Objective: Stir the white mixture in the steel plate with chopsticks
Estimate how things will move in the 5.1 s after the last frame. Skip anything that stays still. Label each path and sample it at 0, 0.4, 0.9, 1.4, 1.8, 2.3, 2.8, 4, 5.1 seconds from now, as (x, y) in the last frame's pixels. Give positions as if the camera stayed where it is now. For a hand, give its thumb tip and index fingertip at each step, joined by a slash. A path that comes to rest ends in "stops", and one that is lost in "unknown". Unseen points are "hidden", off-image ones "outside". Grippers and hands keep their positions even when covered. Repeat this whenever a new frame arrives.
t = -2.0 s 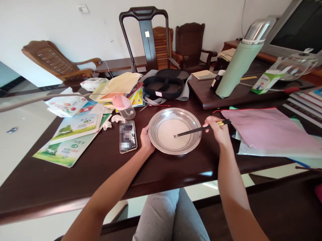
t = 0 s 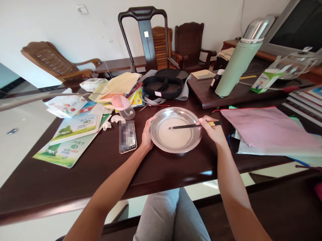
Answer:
pair of black chopsticks with gold bands: (195, 125) (194, 125) (200, 124) (208, 125) (208, 125) (207, 128) (200, 130) (208, 124) (198, 129)
right hand: (200, 119)/(197, 126) (199, 119)/(198, 127) (204, 116)/(201, 125) (211, 113)/(208, 124) (212, 113)/(207, 125) (211, 113)/(207, 126) (204, 117)/(202, 128) (212, 112)/(207, 125) (202, 118)/(200, 128)

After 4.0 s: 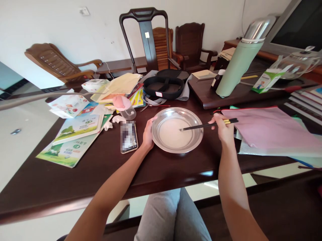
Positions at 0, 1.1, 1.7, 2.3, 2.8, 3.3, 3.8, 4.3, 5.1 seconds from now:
pair of black chopsticks with gold bands: (209, 125) (199, 129) (199, 125) (209, 124) (212, 124) (212, 125) (210, 127) (208, 128) (211, 124)
right hand: (213, 113)/(208, 125) (203, 118)/(201, 129) (202, 118)/(200, 125) (212, 113)/(207, 124) (216, 111)/(210, 124) (219, 111)/(212, 124) (215, 113)/(210, 126) (212, 115)/(208, 127) (215, 112)/(210, 124)

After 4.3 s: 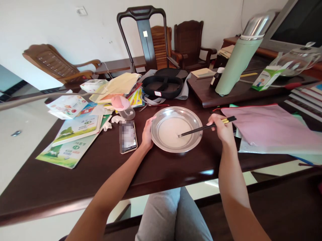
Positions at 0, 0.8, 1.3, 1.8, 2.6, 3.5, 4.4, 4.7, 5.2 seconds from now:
pair of black chopsticks with gold bands: (207, 127) (210, 123) (211, 125) (210, 126) (212, 123) (211, 124) (211, 125) (202, 122) (210, 123)
right hand: (211, 114)/(207, 126) (213, 110)/(209, 123) (216, 110)/(211, 124) (214, 111)/(209, 126) (215, 110)/(210, 123) (215, 111)/(210, 124) (214, 111)/(209, 125) (203, 114)/(202, 124) (212, 111)/(208, 124)

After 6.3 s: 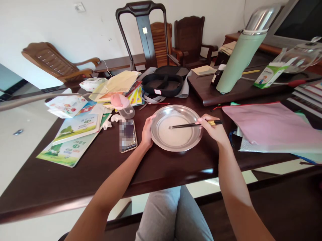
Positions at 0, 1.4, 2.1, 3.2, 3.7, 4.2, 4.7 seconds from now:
pair of black chopsticks with gold bands: (196, 125) (210, 122) (197, 124) (210, 125) (202, 127) (195, 126) (195, 124)
right hand: (199, 118)/(199, 126) (212, 111)/(207, 122) (200, 117)/(200, 125) (214, 110)/(210, 124) (205, 114)/(204, 126) (200, 118)/(199, 127) (198, 119)/(198, 126)

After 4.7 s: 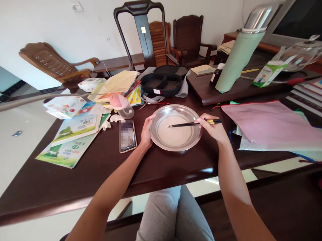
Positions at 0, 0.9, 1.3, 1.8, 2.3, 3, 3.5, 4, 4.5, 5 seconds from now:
pair of black chopsticks with gold bands: (195, 124) (195, 125) (196, 125) (198, 122) (205, 120) (199, 126) (195, 125) (195, 125) (197, 123) (200, 122)
right hand: (197, 118)/(198, 125) (199, 118)/(198, 125) (198, 117)/(196, 124) (202, 115)/(198, 124) (209, 110)/(203, 120) (202, 117)/(198, 125) (199, 119)/(195, 126) (199, 119)/(195, 126) (199, 117)/(195, 124) (202, 115)/(197, 123)

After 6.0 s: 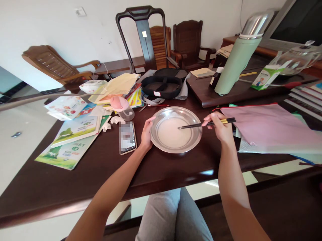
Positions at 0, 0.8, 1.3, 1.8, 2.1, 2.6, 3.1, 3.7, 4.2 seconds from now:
pair of black chopsticks with gold bands: (207, 124) (202, 123) (209, 126) (204, 128) (207, 124) (210, 125) (208, 128) (195, 127) (198, 125)
right hand: (209, 113)/(203, 121) (206, 114)/(201, 125) (213, 112)/(209, 126) (208, 115)/(205, 127) (211, 112)/(205, 124) (214, 111)/(207, 125) (210, 115)/(206, 128) (198, 121)/(196, 130) (202, 117)/(198, 126)

